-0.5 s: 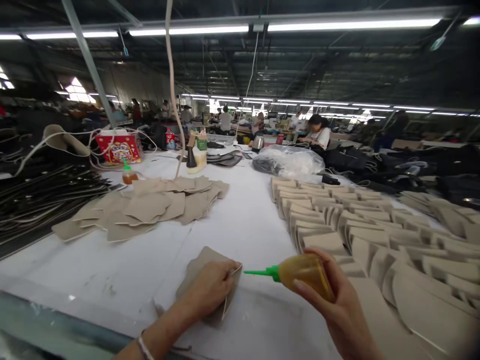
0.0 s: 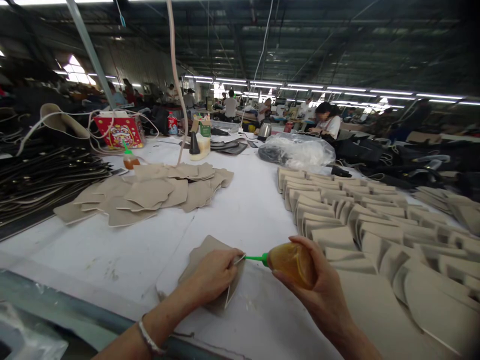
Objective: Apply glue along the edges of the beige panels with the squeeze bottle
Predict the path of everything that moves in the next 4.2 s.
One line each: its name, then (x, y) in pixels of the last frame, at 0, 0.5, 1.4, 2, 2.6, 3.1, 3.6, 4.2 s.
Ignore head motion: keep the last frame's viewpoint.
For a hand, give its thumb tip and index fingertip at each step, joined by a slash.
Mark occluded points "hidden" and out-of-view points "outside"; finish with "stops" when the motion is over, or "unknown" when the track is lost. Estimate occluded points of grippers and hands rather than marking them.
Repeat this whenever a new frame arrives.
squeeze bottle of amber glue with green nozzle: (289, 263) (291, 261) (291, 269) (292, 275) (292, 285) (295, 274) (293, 284) (292, 278)
right hand: (277, 268)/(291, 241) (280, 265)/(292, 242) (283, 267)/(291, 248) (283, 281)/(290, 258) (284, 292)/(290, 264) (287, 282)/(296, 257) (286, 287)/(293, 258) (285, 280)/(292, 255)

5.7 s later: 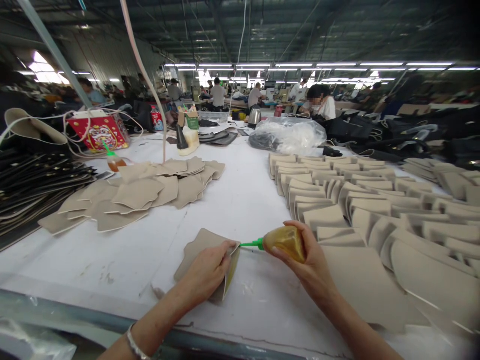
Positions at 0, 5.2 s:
squeeze bottle of amber glue with green nozzle: (283, 243) (386, 285)
beige panel: (206, 260) (152, 223)
left hand: (227, 255)/(239, 247) (211, 271)/(213, 246)
right hand: (274, 247)/(286, 227) (400, 283)/(372, 259)

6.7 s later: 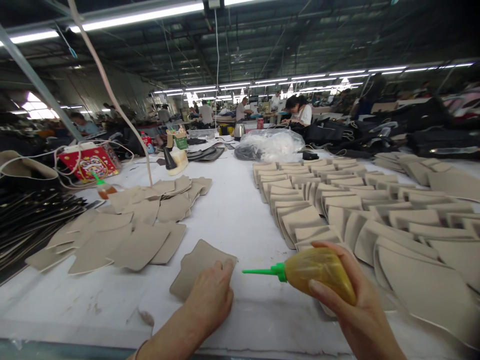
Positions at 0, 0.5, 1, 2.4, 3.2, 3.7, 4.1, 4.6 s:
squeeze bottle of amber glue with green nozzle: (317, 274) (278, 260) (259, 255) (266, 252) (267, 258) (262, 272) (260, 276) (258, 290)
left hand: (221, 288)/(231, 273) (211, 277)/(228, 257) (213, 277)/(231, 261) (213, 276)/(229, 262) (211, 277)/(227, 265) (212, 277)/(225, 267) stops
right hand: (310, 273)/(317, 248) (269, 264)/(282, 236) (250, 263)/(259, 236) (257, 255)/(268, 235) (258, 261)/(268, 241) (255, 271)/(264, 250) (253, 280)/(262, 256) (251, 291)/(260, 263)

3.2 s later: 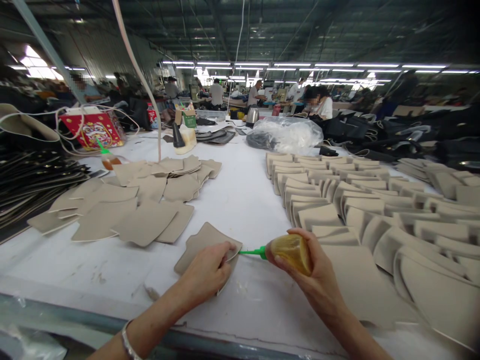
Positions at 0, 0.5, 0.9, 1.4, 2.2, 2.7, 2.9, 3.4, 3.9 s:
squeeze bottle of amber glue with green nozzle: (287, 253) (282, 267) (280, 272) (279, 286) (279, 284) (278, 278) (286, 257) (285, 253) (300, 255)
right hand: (278, 255)/(289, 235) (275, 265)/(284, 244) (273, 275)/(281, 250) (272, 286)/(279, 257) (273, 286)/(280, 257) (272, 282)/(278, 254) (277, 262)/(289, 239) (277, 255)/(289, 234) (296, 253)/(301, 240)

